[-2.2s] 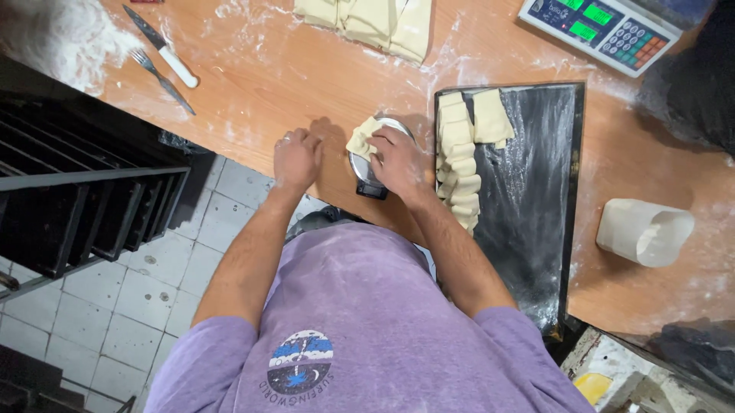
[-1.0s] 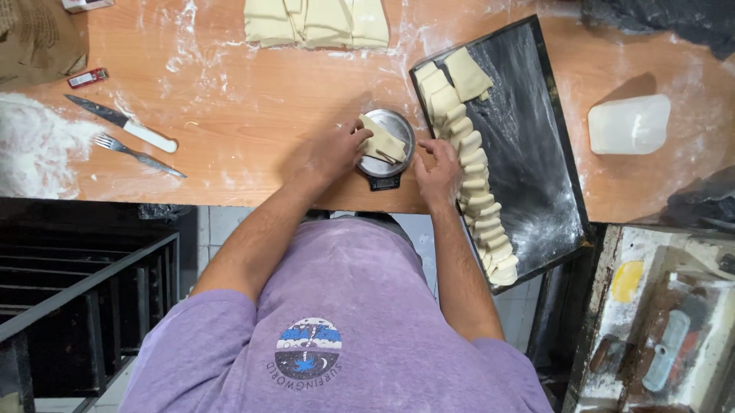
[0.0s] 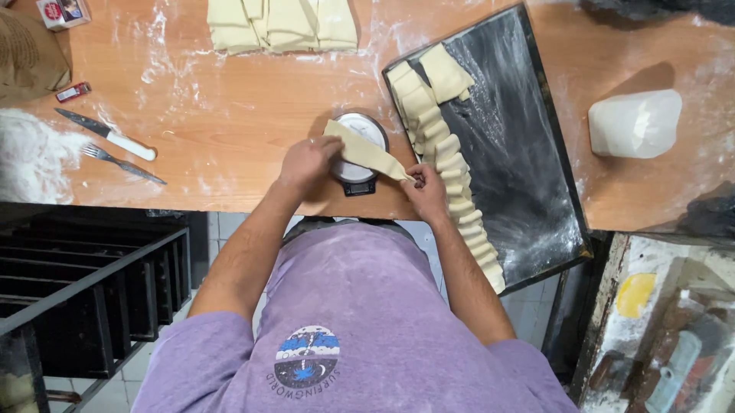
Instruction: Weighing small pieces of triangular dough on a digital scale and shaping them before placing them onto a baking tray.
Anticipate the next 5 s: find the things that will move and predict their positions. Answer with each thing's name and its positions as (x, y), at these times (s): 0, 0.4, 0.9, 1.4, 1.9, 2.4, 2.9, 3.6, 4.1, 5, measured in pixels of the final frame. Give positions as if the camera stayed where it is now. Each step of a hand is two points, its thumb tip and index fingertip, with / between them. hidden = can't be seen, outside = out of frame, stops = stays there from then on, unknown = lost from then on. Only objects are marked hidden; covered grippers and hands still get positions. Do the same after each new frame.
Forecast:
dough triangle: (363, 150) (364, 152) (363, 152) (404, 161) (458, 92) (443, 75) (447, 89) stops
small stack of dough triangles: hidden hidden hidden hidden hidden hidden (284, 12) (279, 117) (220, 130) (221, 137)
left hand: (328, 154)/(340, 145) (350, 179)/(344, 140) (327, 143)/(329, 124) (391, 122)/(401, 134) (468, 73)/(480, 36) (383, 27)/(384, 6) (249, 115)/(247, 110) (240, 156)/(238, 147) (192, 170)/(183, 159) (241, 140)/(235, 130)
right hand: (403, 182)/(409, 175) (396, 189)/(403, 180) (391, 183)/(395, 179) (405, 156)/(418, 144) (472, 92)/(494, 78) (454, 68)/(468, 44) (254, 10)/outside (249, 141)/(261, 111) (232, 139)/(235, 124) (277, 105)/(281, 115)

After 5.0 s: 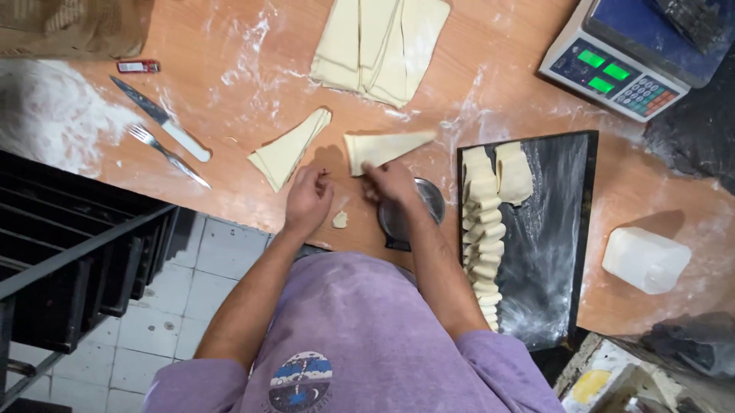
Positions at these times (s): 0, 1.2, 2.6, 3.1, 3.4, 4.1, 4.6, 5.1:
dough triangle: (381, 149) (363, 146) stops
dough triangle: hidden hidden (361, 196) (355, 199) (341, 206) stops
dough triangle: hidden hidden hidden hidden (360, 237) (383, 252) (427, 228) (407, 208)
small dough scrap: (340, 219) (340, 219) hidden (316, 191) (320, 186) (320, 186) (320, 186) (339, 222)
left hand: (330, 184)/(327, 172) (295, 235)/(295, 229) (308, 229)/(312, 213) (325, 223)/(324, 219) (326, 223)/(332, 214) (409, 271)/(405, 257) (435, 219)/(424, 204) (326, 215)/(338, 196)
right hand: (370, 157)/(366, 163) (389, 112)/(393, 103) (360, 202)/(363, 180) (341, 231)/(346, 223) (337, 273)/(337, 264) (400, 281)/(392, 269) (484, 289)/(487, 291) (437, 284)/(444, 281)

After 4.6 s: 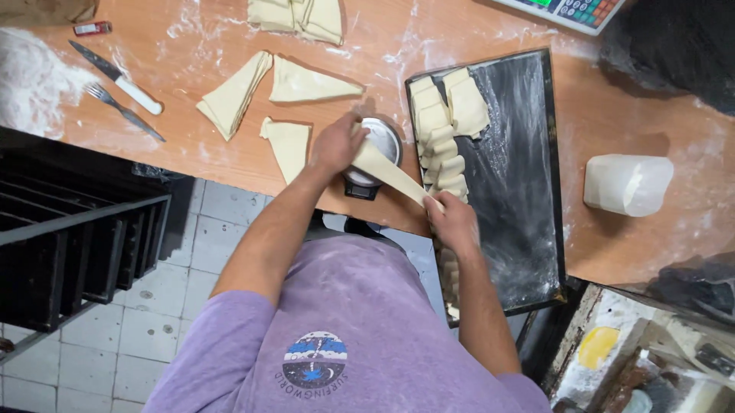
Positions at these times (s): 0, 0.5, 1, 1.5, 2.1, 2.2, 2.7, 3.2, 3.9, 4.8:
dough triangle: (381, 168) (362, 151) stops
small dough scrap: (266, 127) (286, 159) (306, 193) (338, 179) hidden hidden hidden hidden hidden hidden
left hand: (364, 128)/(355, 118) (260, 140)/(269, 117) (299, 203)/(300, 191) (293, 217)/(294, 192) (298, 227)/(298, 219) (303, 211)/(302, 204) (308, 171)/(307, 162) outside outside outside
right hand: (425, 199)/(433, 206) (383, 208)/(396, 210) (330, 227)/(337, 212) (327, 191)/(332, 181) (392, 209)/(393, 203) (411, 195)/(412, 189) (415, 161)/(416, 152) (350, 116)/(354, 109) (303, 99)/(311, 94) (280, 131)/(282, 120)

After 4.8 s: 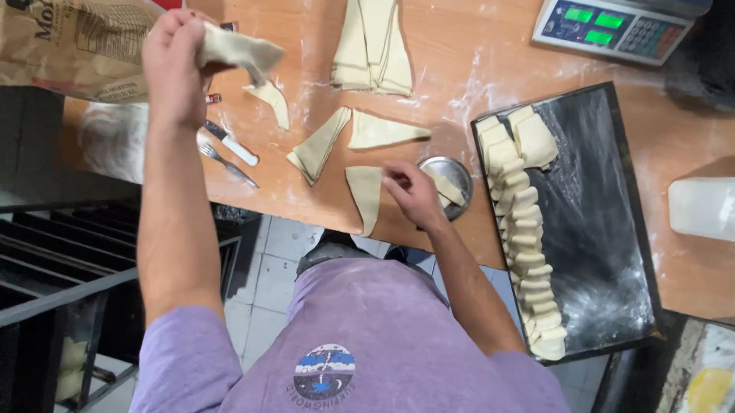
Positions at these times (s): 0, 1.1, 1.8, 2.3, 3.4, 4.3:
ragged dough offcuts: (247, 63) (278, 101) (279, 114) stops
dough offcut strip: hidden (200, 131) (351, 234) (395, 268) (413, 260) (450, 225)
left hand: (196, 23)/(202, 27) (155, 130)/(178, 121) (347, 238)/(345, 219) (397, 273)/(399, 272) (410, 266)/(410, 260) (447, 224)/(446, 222)
right hand: (386, 180)/(386, 170) (313, 111)/(317, 103) (360, 234)/(358, 232) (458, 210)/(464, 187) (441, 238)/(446, 230) (461, 232)/(458, 217)

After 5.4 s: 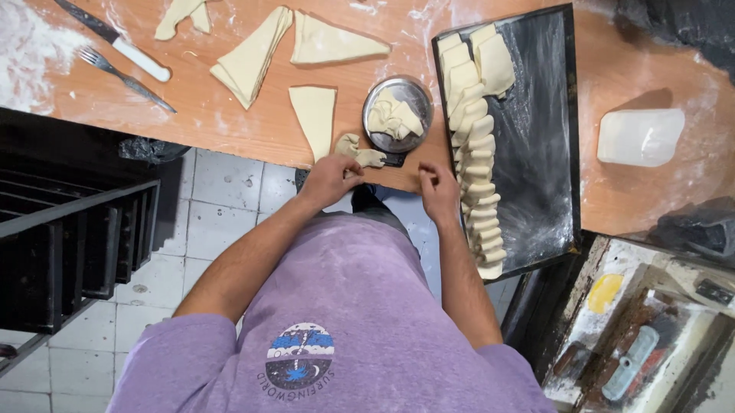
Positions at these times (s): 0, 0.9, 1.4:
dough triangle: (394, 117) (399, 119) (419, 129)
left hand: (361, 180)/(359, 172) (384, 159)/(383, 149) (411, 133)/(410, 129)
right hand: (424, 172)/(424, 163) (431, 135)/(441, 121) (481, 137)/(476, 132)

